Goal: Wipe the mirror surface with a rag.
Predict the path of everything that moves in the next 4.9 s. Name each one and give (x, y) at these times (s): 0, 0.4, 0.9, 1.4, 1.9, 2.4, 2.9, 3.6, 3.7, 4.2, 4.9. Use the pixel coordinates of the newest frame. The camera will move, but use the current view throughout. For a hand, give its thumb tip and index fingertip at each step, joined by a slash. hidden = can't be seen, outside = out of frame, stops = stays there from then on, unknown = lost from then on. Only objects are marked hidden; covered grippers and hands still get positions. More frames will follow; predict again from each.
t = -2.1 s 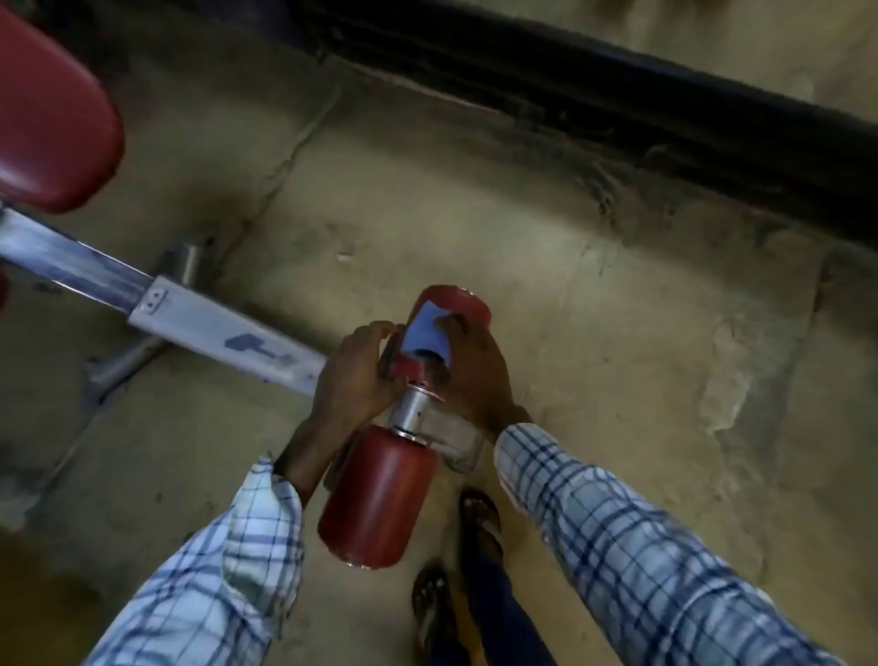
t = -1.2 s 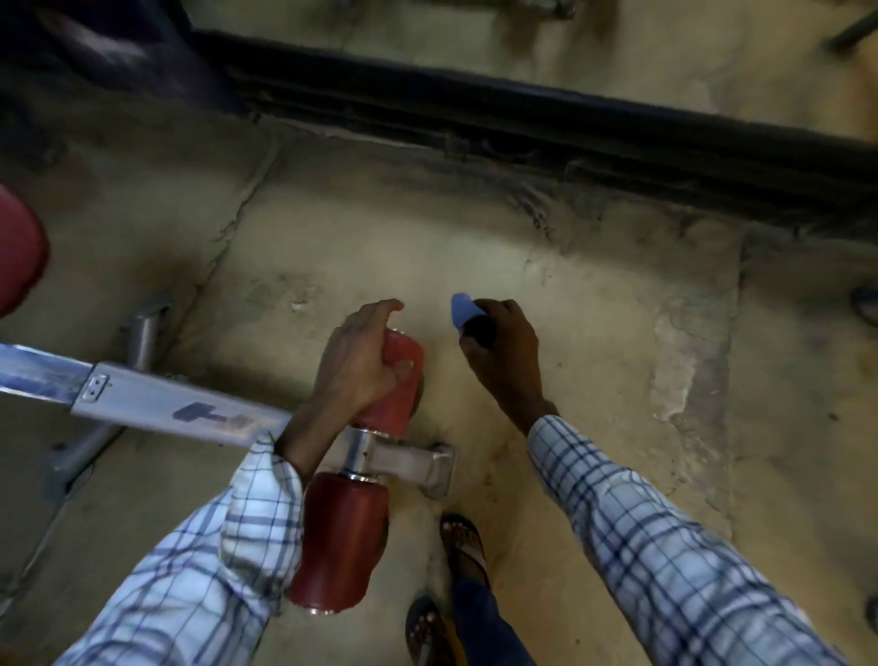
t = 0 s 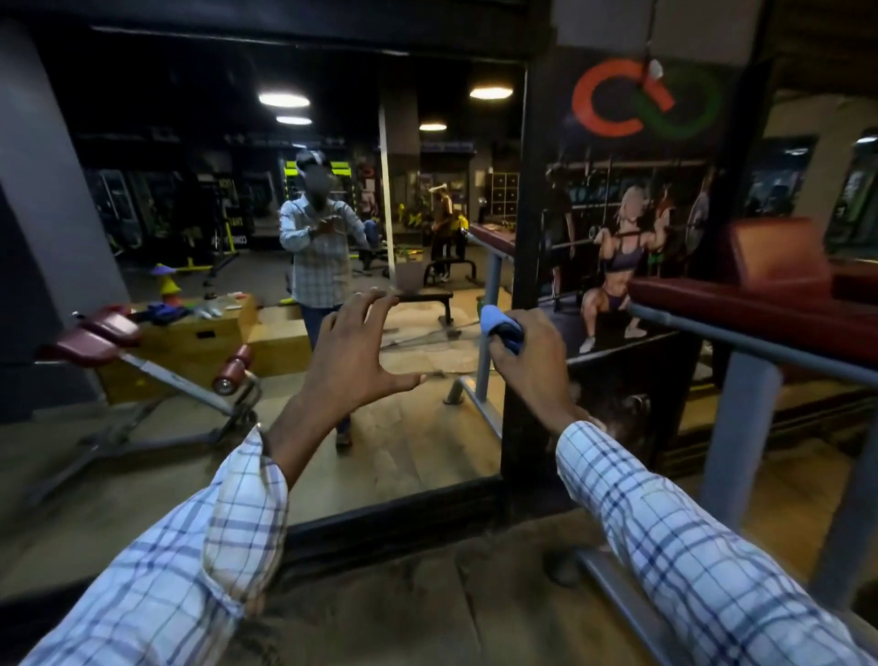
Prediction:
blue rag: (501, 325) (494, 239) (509, 184) (517, 122) (478, 117) (485, 100) (486, 76) (476, 73) (496, 67) (477, 96) (497, 126)
left hand: (426, 375)/(396, 292) (439, 269)/(418, 210) (469, 213)/(457, 162) (472, 169)/(460, 115) (449, 165)/(443, 106) (450, 165)/(443, 107) (451, 164)/(438, 103) (449, 164)/(433, 101) (446, 163)/(430, 100) (442, 157)/(419, 100) (443, 163)/(421, 102)
right hand: (496, 341)/(501, 324) (489, 249)/(496, 233) (504, 191)/(510, 181) (514, 130)/(520, 120) (476, 125)/(479, 114) (485, 106)/(486, 97) (482, 85)/(488, 73) (475, 81)/(473, 71) (496, 71)/(502, 62) (476, 104)/(479, 90) (495, 135)/(498, 125)

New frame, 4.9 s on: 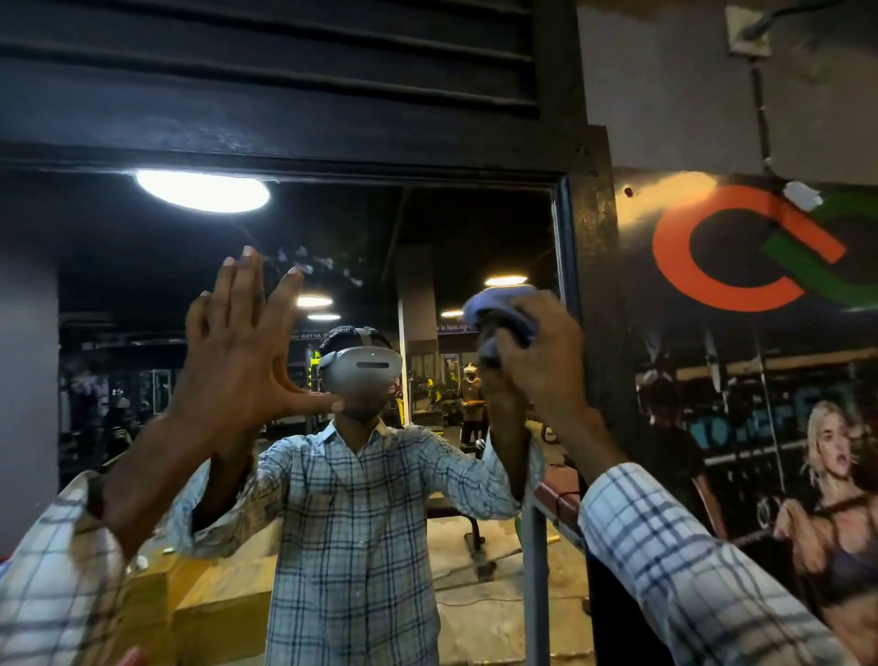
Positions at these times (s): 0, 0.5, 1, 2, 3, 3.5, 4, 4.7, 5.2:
blue rag: (501, 309) (549, 346) (383, 357) (309, 232) (197, 205) (302, 274) (234, 375) (195, 365) (87, 345)
left hand: (353, 411)/(297, 269) (356, 414)/(302, 276) (337, 424)/(284, 282) (162, 411)/(100, 267) (80, 426)/(18, 278) (76, 428)/(22, 286) (68, 434)/(20, 293) (61, 436)/(16, 293) outside
right hand: (498, 329)/(502, 306) (543, 361)/(556, 344) (385, 380)/(386, 349) (315, 248)/(313, 223) (212, 220)/(186, 195) (308, 288)/(310, 261) (236, 406)/(233, 373) (203, 388)/(168, 363) (100, 379)/(89, 350)

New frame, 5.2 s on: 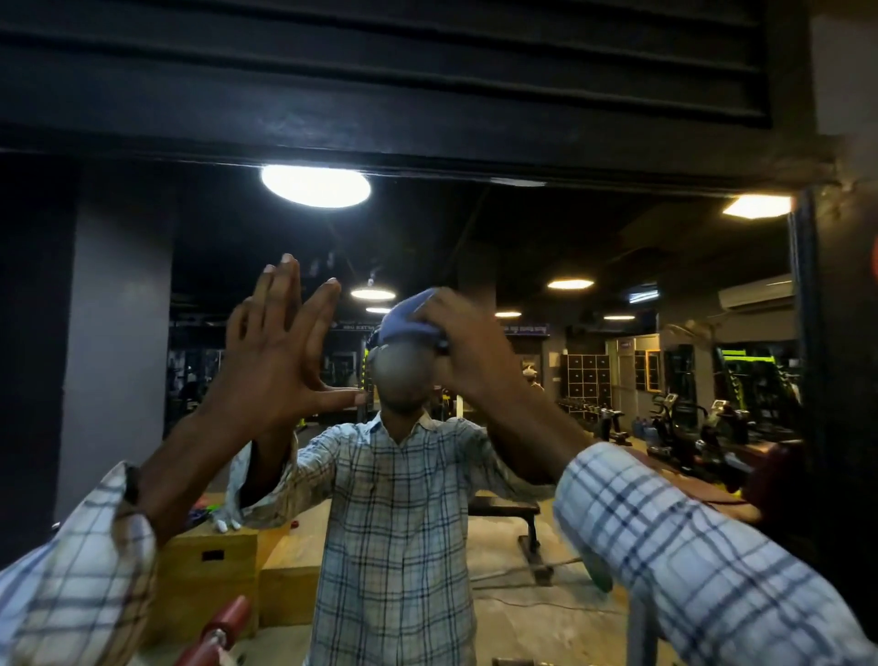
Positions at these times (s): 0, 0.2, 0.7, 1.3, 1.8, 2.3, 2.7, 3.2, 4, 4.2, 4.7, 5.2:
blue rag: (412, 321) (458, 251) (407, 236) (374, 217) (341, 230) (374, 260) (342, 366) (326, 336) (287, 261) (217, 308) (287, 190) (190, 192)
left hand: (371, 396)/(332, 278) (361, 398)/(322, 281) (363, 402)/(325, 274) (346, 400)/(305, 272) (278, 397)/(242, 269) (268, 403)/(228, 272) (265, 406)/(227, 276) (245, 408)/(208, 278) (174, 408)/(140, 271) (157, 405)/(139, 272) (137, 397)/(113, 264) (106, 392)/(72, 255)
right hand: (419, 350)/(413, 325) (458, 272)/(467, 244) (413, 258)/(409, 236) (372, 234)/(368, 209) (345, 250)/(338, 227) (373, 284)/(376, 255) (346, 385)/(348, 359) (324, 363)/(323, 334) (289, 279)/(292, 247) (228, 343)/(220, 311) (289, 200)/(297, 176) (190, 206)/(190, 180)

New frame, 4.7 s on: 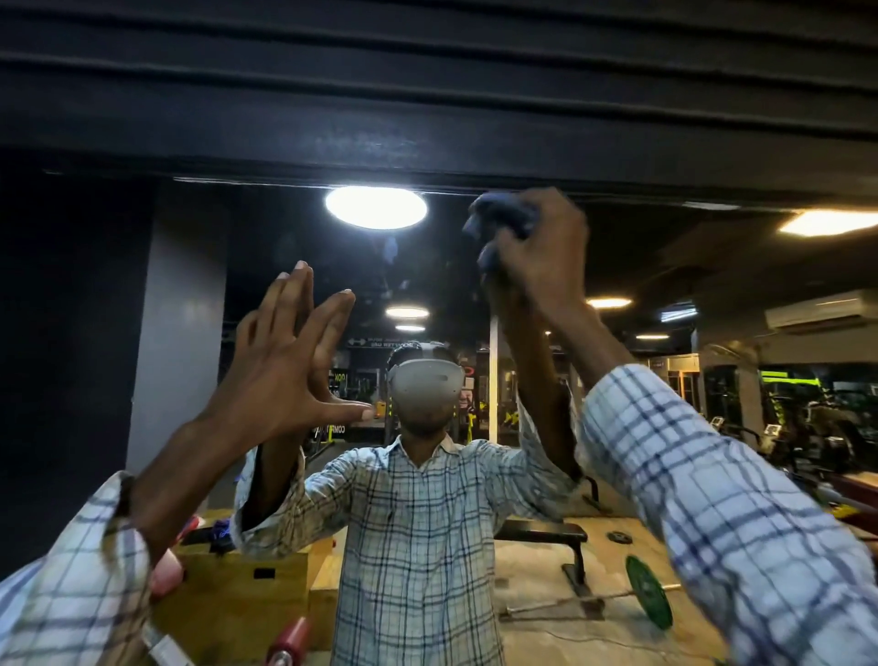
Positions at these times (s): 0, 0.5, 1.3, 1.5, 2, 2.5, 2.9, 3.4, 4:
blue rag: (502, 216) (417, 218) (367, 337) (464, 287) (365, 396) (370, 319) (297, 329) (268, 284) (243, 225)
left hand: (379, 417)/(348, 287) (342, 411)/(310, 279) (313, 420)/(278, 291) (313, 423)/(277, 290) (300, 420)/(271, 293) (228, 422)/(213, 291) (198, 418)/(182, 287) (165, 419)/(146, 286) (126, 405)/(108, 276)
right hand: (504, 225)/(513, 202) (416, 232)/(417, 207) (376, 363)/(366, 337) (465, 311)/(475, 282) (374, 427)/(363, 397) (368, 340)/(378, 313) (289, 354)/(291, 330) (272, 308)/(268, 284) (239, 238)/(240, 216)

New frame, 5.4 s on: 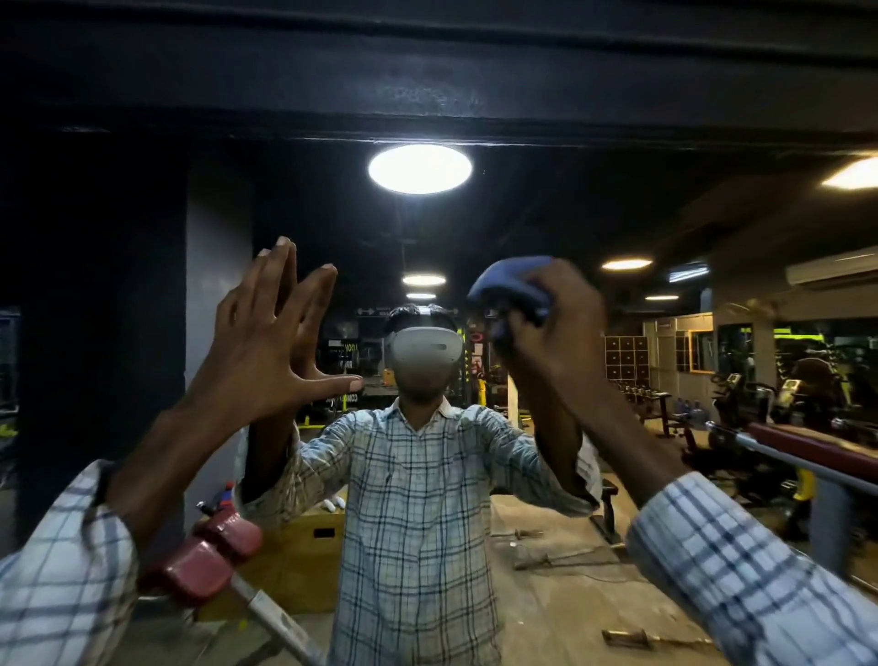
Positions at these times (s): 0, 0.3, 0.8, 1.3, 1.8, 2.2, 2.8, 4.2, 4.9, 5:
blue rag: (512, 286) (521, 286) (473, 259) (414, 262) (375, 262) (358, 228) (328, 231) (253, 157) (254, 219) (213, 259)
left hand: (365, 384)/(326, 260) (368, 386)/(327, 261) (364, 383)/(322, 259) (332, 346)/(274, 242) (274, 350)/(234, 257) (244, 350)/(209, 261) (236, 352)/(203, 266) (153, 356)/(114, 270) stops
right hand: (513, 310)/(513, 284) (514, 308)/(514, 277) (472, 283)/(471, 260) (411, 287)/(416, 261) (376, 285)/(375, 259) (357, 241)/(362, 220) (331, 244)/(335, 222) (238, 164)/(269, 148) (251, 234)/(259, 209) (212, 279)/(213, 255)

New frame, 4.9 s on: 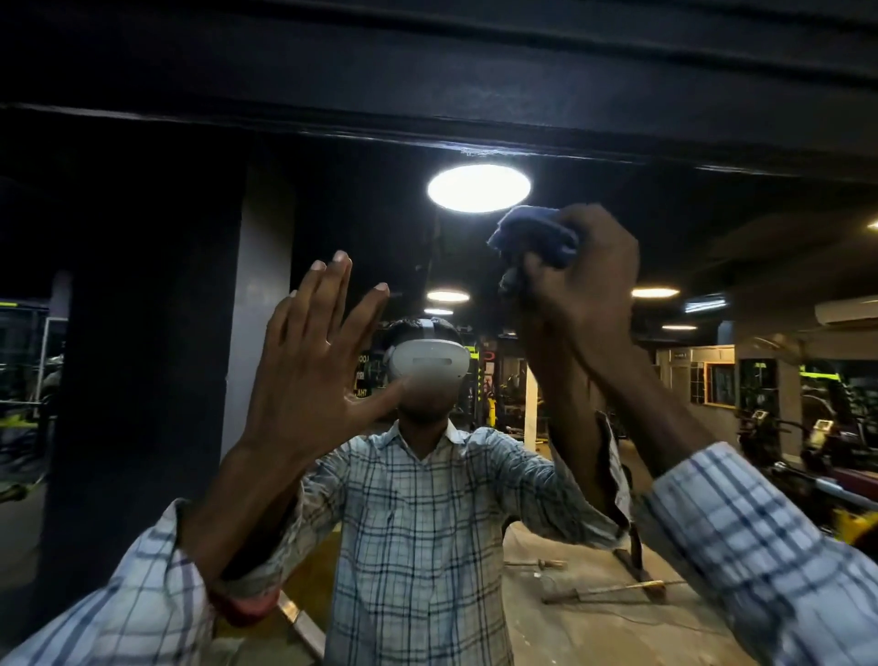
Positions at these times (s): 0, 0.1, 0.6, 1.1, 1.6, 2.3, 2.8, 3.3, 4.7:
blue rag: (534, 236) (482, 275) (500, 291) (436, 246) (418, 182) (364, 159) (291, 214) (272, 269) (130, 252)
left hand: (406, 372)/(371, 278) (407, 374)/(371, 278) (371, 356)/(343, 273) (337, 347)/(312, 259) (303, 349)/(279, 258) (267, 358)/(242, 265) (222, 379)/(197, 280) (205, 381)/(177, 279) (31, 360)/(19, 267)
right hand: (528, 251)/(542, 225) (478, 296)/(483, 271) (498, 305)/(503, 290) (435, 258)/(443, 232) (402, 186)/(424, 170) (347, 169)/(370, 145) (282, 227)/(288, 209) (261, 291)/(276, 267) (131, 272)/(126, 254)

